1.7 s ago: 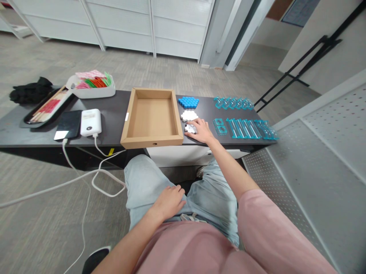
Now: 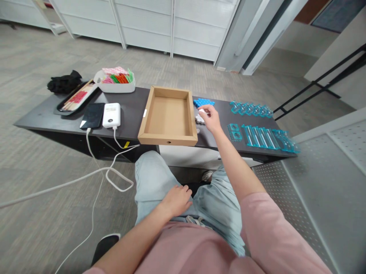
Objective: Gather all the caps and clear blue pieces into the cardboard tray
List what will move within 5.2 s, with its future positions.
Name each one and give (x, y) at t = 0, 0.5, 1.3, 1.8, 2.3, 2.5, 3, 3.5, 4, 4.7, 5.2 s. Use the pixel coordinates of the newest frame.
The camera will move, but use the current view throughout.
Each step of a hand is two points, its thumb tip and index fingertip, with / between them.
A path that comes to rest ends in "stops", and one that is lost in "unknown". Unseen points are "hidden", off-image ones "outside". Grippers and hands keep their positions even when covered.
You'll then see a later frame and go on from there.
handful of white caps: (202, 112) (165, 124) stops
handful of white caps: (205, 119) (205, 119) (205, 119) (204, 119) (200, 119) (202, 122) (208, 125) (209, 127) (211, 127) (211, 126) (215, 125)
right hand: (198, 112)/(197, 110) (166, 110)/(166, 109) (199, 124)/(200, 123) (198, 125)/(203, 113) (194, 122)/(196, 115) (195, 124)/(198, 119) (199, 130)/(206, 119) (204, 130)/(207, 124) (208, 127)/(207, 124) (208, 126)/(206, 123) (211, 124)/(210, 120)

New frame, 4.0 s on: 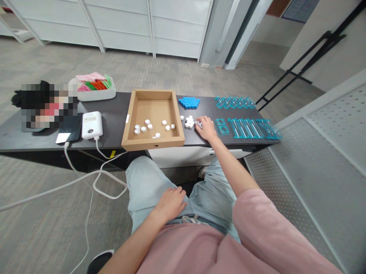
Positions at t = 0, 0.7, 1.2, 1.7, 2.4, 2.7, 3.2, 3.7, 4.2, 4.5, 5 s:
handful of white caps: (199, 124) (199, 123) (202, 122) (198, 112) (149, 130) (149, 130) (149, 130) (149, 130) hidden hidden hidden
handful of white caps: (190, 122) (190, 122) (190, 122) (190, 122) (190, 122) (189, 121) (187, 121) (192, 110) (150, 126) stops
left hand: (185, 203)/(184, 199) (185, 203)/(184, 199) (185, 203)/(184, 199) (184, 203)/(184, 198) (185, 203)/(184, 198) (185, 204)/(184, 199) (185, 204)/(184, 199) (185, 203)/(185, 198) (185, 203)/(185, 198) (187, 206)/(186, 200) (156, 162)/(163, 154)
right hand: (196, 125)/(195, 122) (196, 123)/(194, 120) (198, 122)/(197, 118) (191, 110)/(192, 108) (188, 105)/(187, 108) (184, 129)/(185, 113) (184, 122)/(183, 122) (186, 109)/(187, 111) (161, 116)/(159, 117) (192, 114)/(190, 111) (185, 111)/(188, 102)

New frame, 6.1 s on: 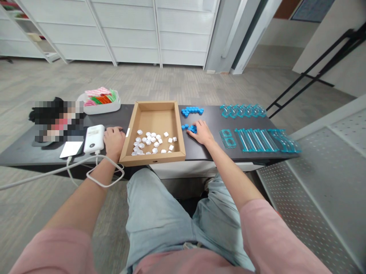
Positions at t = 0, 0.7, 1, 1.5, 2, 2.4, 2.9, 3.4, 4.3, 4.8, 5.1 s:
handful of blue caps: (192, 129) (180, 124) (155, 144) stops
few blue caps: (184, 128) (186, 128) (186, 127) (187, 127) (165, 127) hidden hidden hidden hidden hidden hidden
handful of blue caps: (192, 111) (192, 111) (192, 111) (192, 111) (192, 111) (192, 111) (192, 111) (192, 111) (190, 112) (187, 114) (188, 122)
right hand: (188, 131)/(190, 128) (172, 126)/(176, 123) (161, 128)/(162, 124) (184, 130)/(182, 126) (162, 130)/(161, 125) (149, 146)/(145, 146) (159, 145)/(160, 145) (156, 146)/(152, 145) (192, 105)/(195, 104) (181, 117)/(181, 113) (182, 124)/(183, 121)

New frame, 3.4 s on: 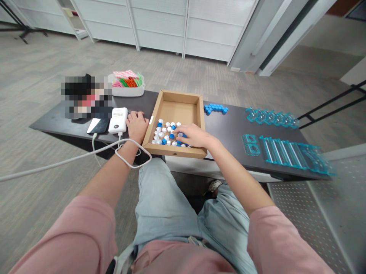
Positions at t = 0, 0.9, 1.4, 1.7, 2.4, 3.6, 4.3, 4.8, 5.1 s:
handful of blue caps: (216, 109) (212, 109) (208, 111) (208, 119) (210, 126) (167, 136) (174, 135) (177, 134) (183, 135)
right hand: (176, 138)/(171, 137) (216, 102)/(218, 102) (202, 113)/(202, 109) (203, 121)/(203, 117) (205, 127)/(208, 124) (166, 144)/(158, 136) (171, 136)/(166, 130) (165, 143)/(158, 140) (195, 119)/(190, 114)

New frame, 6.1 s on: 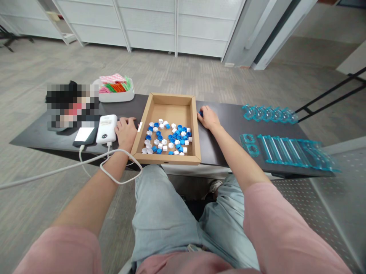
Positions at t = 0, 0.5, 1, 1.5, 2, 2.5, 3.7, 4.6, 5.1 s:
few blue caps: (201, 113) (193, 114) (182, 139) hidden hidden hidden hidden hidden hidden
clear blue square piece: (249, 140) (249, 140) (249, 140) (249, 140) (249, 140) (249, 140) hidden (230, 138) (166, 108)
clear blue square piece: (253, 150) (253, 150) (253, 150) (253, 150) (253, 150) (253, 150) hidden (237, 143) (173, 109)
right hand: (197, 114)/(198, 113) (186, 116)/(189, 116) (181, 141)/(180, 141) (168, 144)/(163, 136) (166, 141)/(161, 135) (166, 133)/(162, 130) (209, 116)/(205, 113) (230, 142)/(232, 137) (167, 113)/(166, 106)

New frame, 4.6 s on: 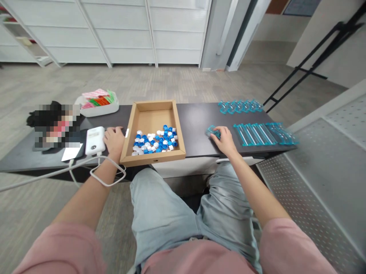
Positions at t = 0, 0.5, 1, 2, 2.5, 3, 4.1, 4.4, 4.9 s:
clear blue square piece: (211, 132) (150, 114) (143, 113) stops
clear blue square piece: (217, 135) (157, 114) (165, 128) (171, 147) (171, 147) (171, 147) hidden hidden hidden
long clear blue pieces: (283, 135) (283, 135) (283, 135) (283, 135) (275, 130) (285, 124) (145, 147) (151, 124) (161, 116)
right hand: (212, 135)/(212, 131) (151, 118)/(150, 112) (154, 135)/(152, 127) (241, 144)/(246, 137) (273, 135)/(281, 128) (279, 133)/(285, 124) (156, 148)/(142, 144) (157, 130)/(149, 120) (169, 109)/(169, 100)

